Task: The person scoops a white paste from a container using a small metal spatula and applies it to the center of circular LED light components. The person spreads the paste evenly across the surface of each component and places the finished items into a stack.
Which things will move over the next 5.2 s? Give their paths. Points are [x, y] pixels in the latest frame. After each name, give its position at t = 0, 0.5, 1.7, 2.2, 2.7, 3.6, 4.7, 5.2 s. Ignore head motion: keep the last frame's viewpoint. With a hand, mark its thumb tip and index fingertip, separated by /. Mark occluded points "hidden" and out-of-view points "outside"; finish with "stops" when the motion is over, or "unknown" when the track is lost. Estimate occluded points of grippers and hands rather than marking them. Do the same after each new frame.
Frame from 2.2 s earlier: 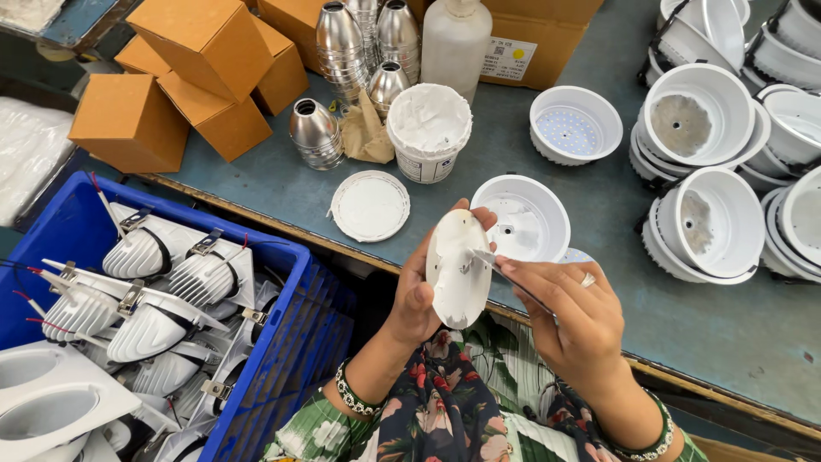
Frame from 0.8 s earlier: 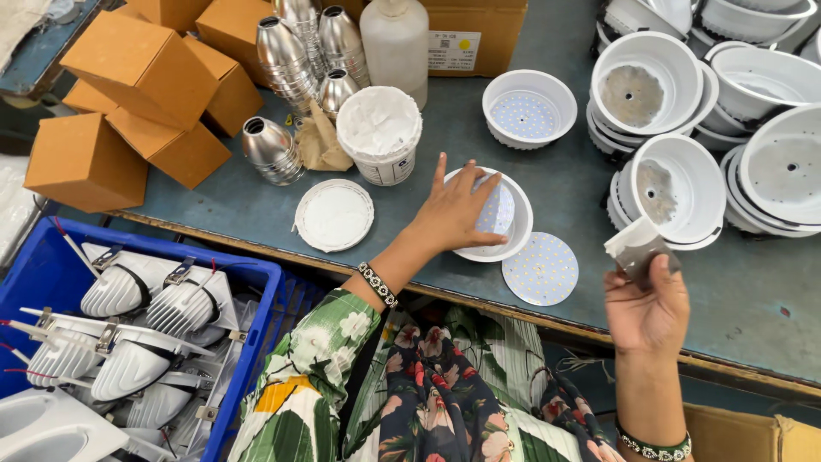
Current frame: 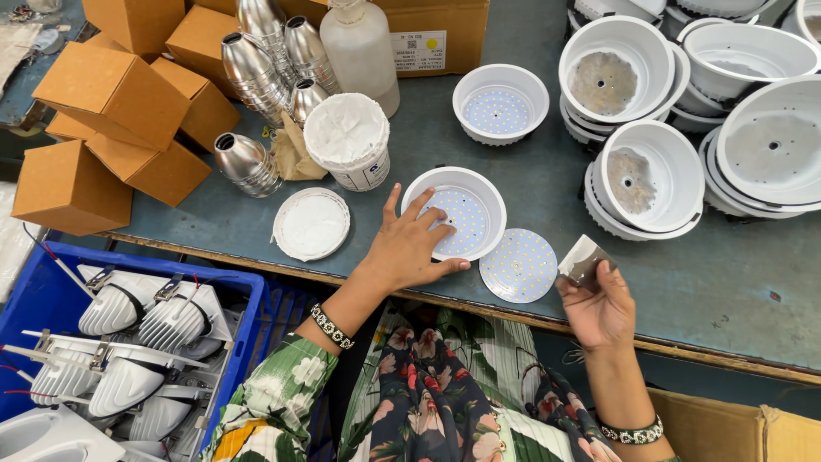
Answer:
small metal spatula: [585, 263] [583, 263] [578, 257] [569, 257] [569, 268] [572, 251] [462, 225] [454, 245]
round LED board: [454, 222] [454, 222] [469, 157] [497, 94] [499, 87] stops
white round light housing: [453, 214] [451, 216] [468, 152] [499, 86] [503, 79] stops
white round light housing: [652, 177] [652, 177] [652, 177] [652, 177] [648, 175] [458, 213] [467, 223] [471, 221]
left hand: [467, 268]/[449, 232] [469, 278]/[447, 231] [445, 201]/[446, 200] [490, 131]/[492, 122] [609, 181]/[604, 186] [439, 253]/[434, 225] [435, 223]/[430, 204] [436, 221]/[432, 205]
right hand: [606, 263]/[599, 259] [603, 262]/[599, 260] [598, 258]/[589, 254] [590, 256]/[582, 255] [590, 263]/[582, 258] [594, 248]/[582, 241] [480, 236]/[461, 218] [476, 256]/[454, 244]

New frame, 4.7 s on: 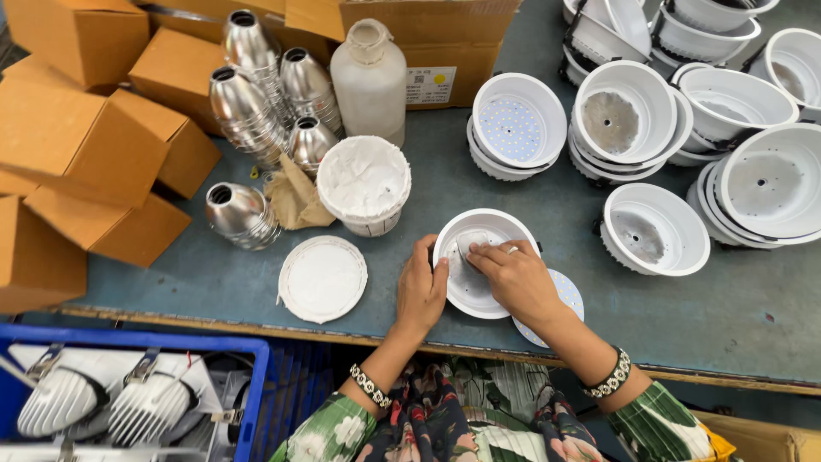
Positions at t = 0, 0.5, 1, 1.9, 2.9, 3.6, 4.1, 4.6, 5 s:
small metal spatula: [472, 261] [468, 283] [413, 145] [399, 138] [438, 157] [428, 125] [399, 179] [402, 187] [421, 132]
white round light housing: [485, 262] [490, 261] [496, 254] stops
left hand: [444, 259]/[436, 240] [445, 258]/[437, 240] [452, 246]/[443, 231] [452, 241]/[444, 225] stops
right hand: [491, 271]/[470, 254] [493, 294]/[468, 282] [432, 145]/[421, 134] [383, 134]/[400, 125] [440, 145]/[437, 151] [441, 122]/[437, 120] [420, 170]/[406, 167] [420, 180]/[403, 176] [430, 125]/[423, 121]

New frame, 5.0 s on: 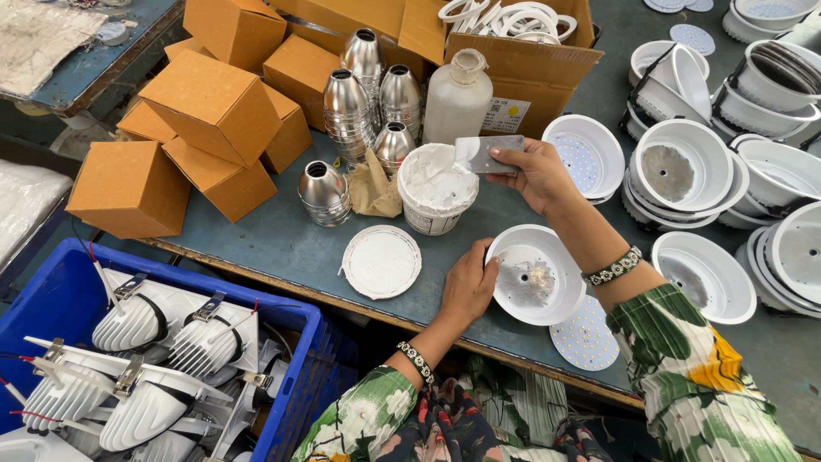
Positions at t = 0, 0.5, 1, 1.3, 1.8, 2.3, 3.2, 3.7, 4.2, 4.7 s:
small metal spatula: [488, 154] [500, 181] [501, 175] [512, 180] [568, 204] [522, 262] [534, 271] [534, 299] [527, 263] [541, 295]
right hand: [497, 148]/[491, 145] [509, 174]/[506, 172] [506, 173]/[504, 168] [523, 173]/[517, 169] [582, 205]/[575, 193] [545, 281]/[522, 265] [560, 286]/[537, 272] [551, 324]/[532, 303] [553, 271]/[533, 261] [562, 317]/[542, 296]

